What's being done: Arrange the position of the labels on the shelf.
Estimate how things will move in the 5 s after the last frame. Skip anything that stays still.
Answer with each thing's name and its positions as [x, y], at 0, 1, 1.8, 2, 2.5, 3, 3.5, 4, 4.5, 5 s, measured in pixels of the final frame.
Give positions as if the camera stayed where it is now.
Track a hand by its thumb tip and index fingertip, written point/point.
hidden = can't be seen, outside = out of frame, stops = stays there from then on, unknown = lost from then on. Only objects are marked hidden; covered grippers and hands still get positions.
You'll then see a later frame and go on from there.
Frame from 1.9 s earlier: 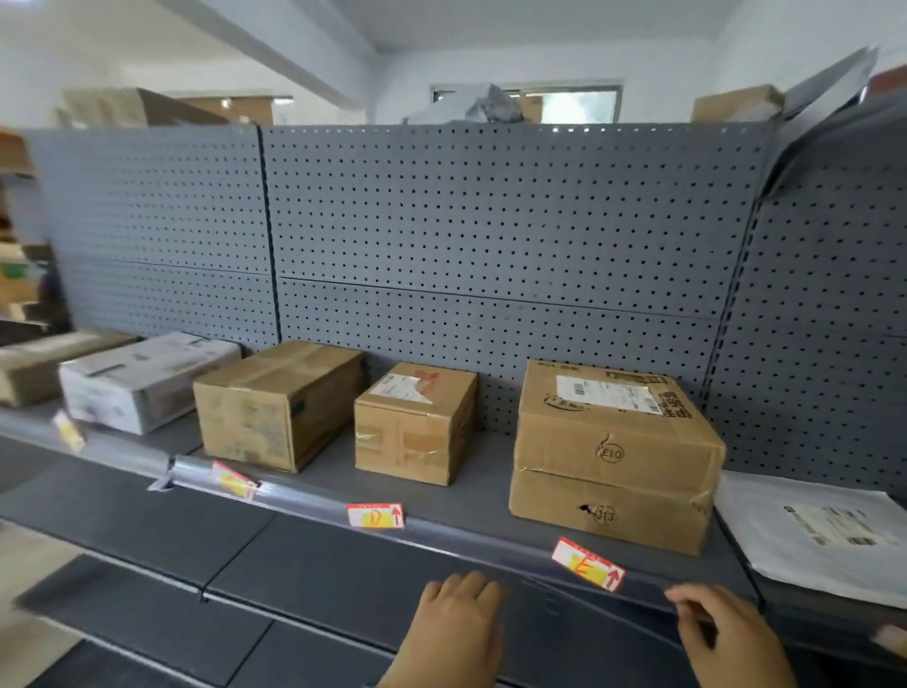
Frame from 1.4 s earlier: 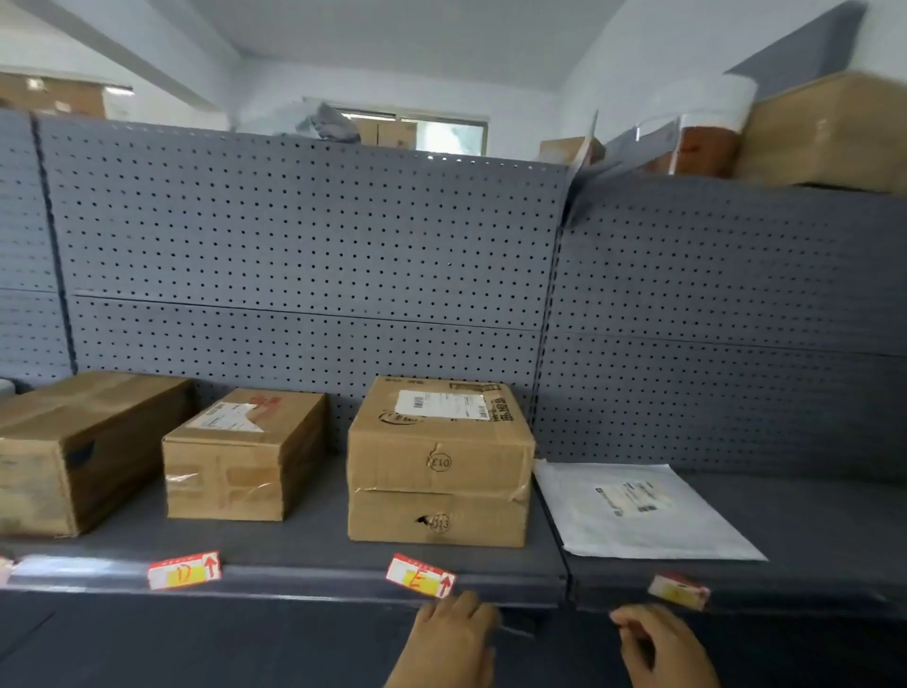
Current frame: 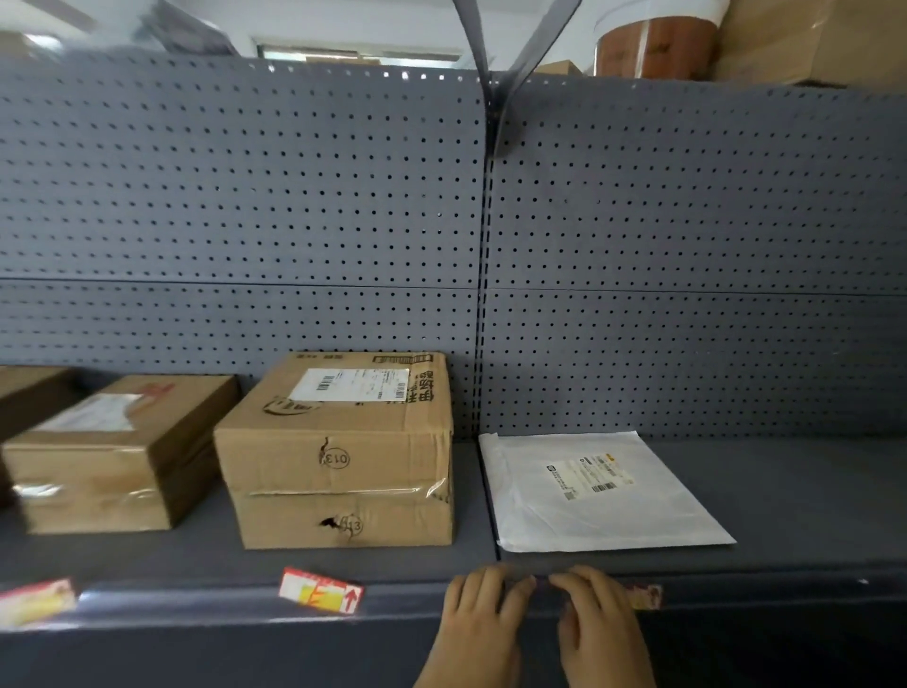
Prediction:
red and yellow label F: [639, 597] [596, 601] [596, 601] [596, 601] [596, 601] hidden hidden hidden hidden hidden
red and yellow label E: [320, 592] [321, 598] [329, 605] [333, 602] [306, 604] [324, 606] [324, 606] [324, 606] [324, 606] hidden
left hand: [512, 650]/[536, 608] [291, 572]/[301, 571] [283, 620]/[302, 617] [287, 622]/[305, 614] [229, 676]/[255, 605] outside outside/[15, 587] outside outside/[16, 583] outside
right hand: [562, 656]/[547, 598] [346, 583]/[339, 576] outside/[335, 631] [361, 678]/[351, 617] [319, 643]/[304, 621] [70, 630]/[45, 614] [63, 611]/[52, 610] [66, 682]/[57, 628] [55, 685]/[48, 628] outside

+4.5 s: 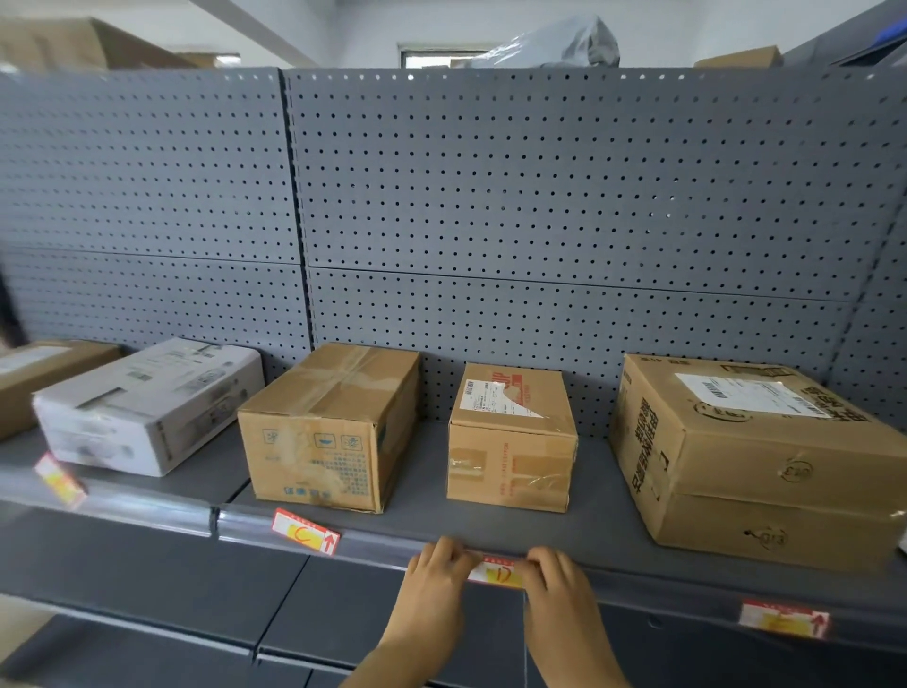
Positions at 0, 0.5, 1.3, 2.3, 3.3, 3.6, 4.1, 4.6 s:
left hand: [449, 585]/[484, 545] [277, 561]/[302, 527] [270, 543]/[264, 540] [214, 626]/[278, 556] [49, 482]/[52, 469] [50, 470]/[48, 470] [56, 490]/[49, 483] [36, 511]/[50, 491]
right hand: [530, 644]/[516, 590] [385, 598]/[368, 575] [318, 567]/[309, 553] [307, 654]/[301, 594] [82, 523]/[70, 504] [75, 500]/[70, 493] [94, 535]/[82, 503] [90, 536]/[78, 510]

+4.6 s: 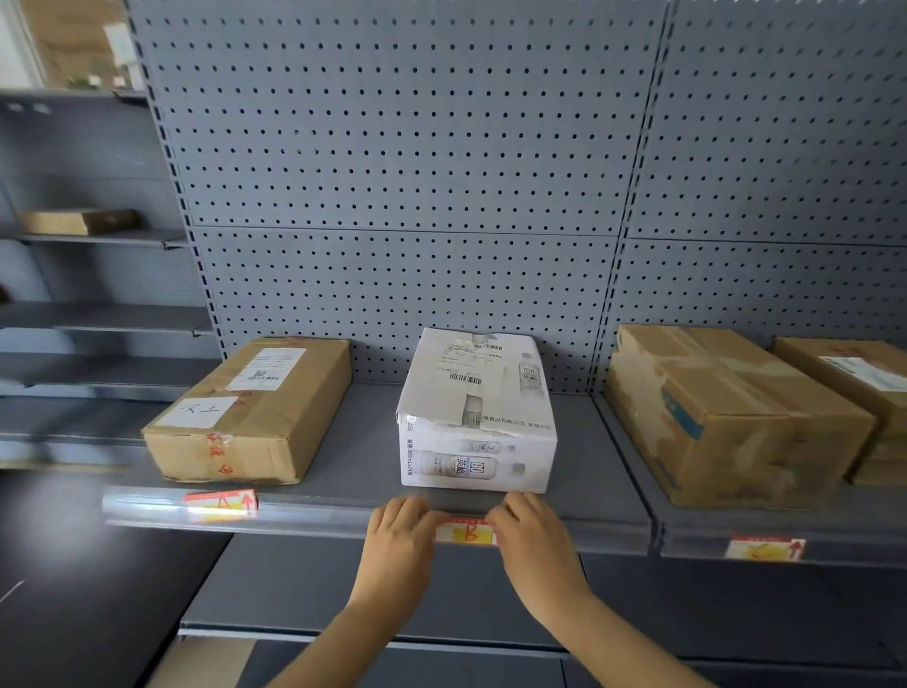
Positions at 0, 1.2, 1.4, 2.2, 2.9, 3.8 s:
left hand: [425, 550]/[445, 527] [186, 514]/[187, 494] [188, 520]/[184, 502] [180, 516]/[186, 506] [181, 524]/[183, 513] [162, 512]/[194, 494]
right hand: [508, 571]/[492, 544] [237, 505]/[230, 502] [242, 513]/[237, 510] [243, 543]/[232, 516] [246, 538]/[231, 515] [245, 552]/[218, 514]

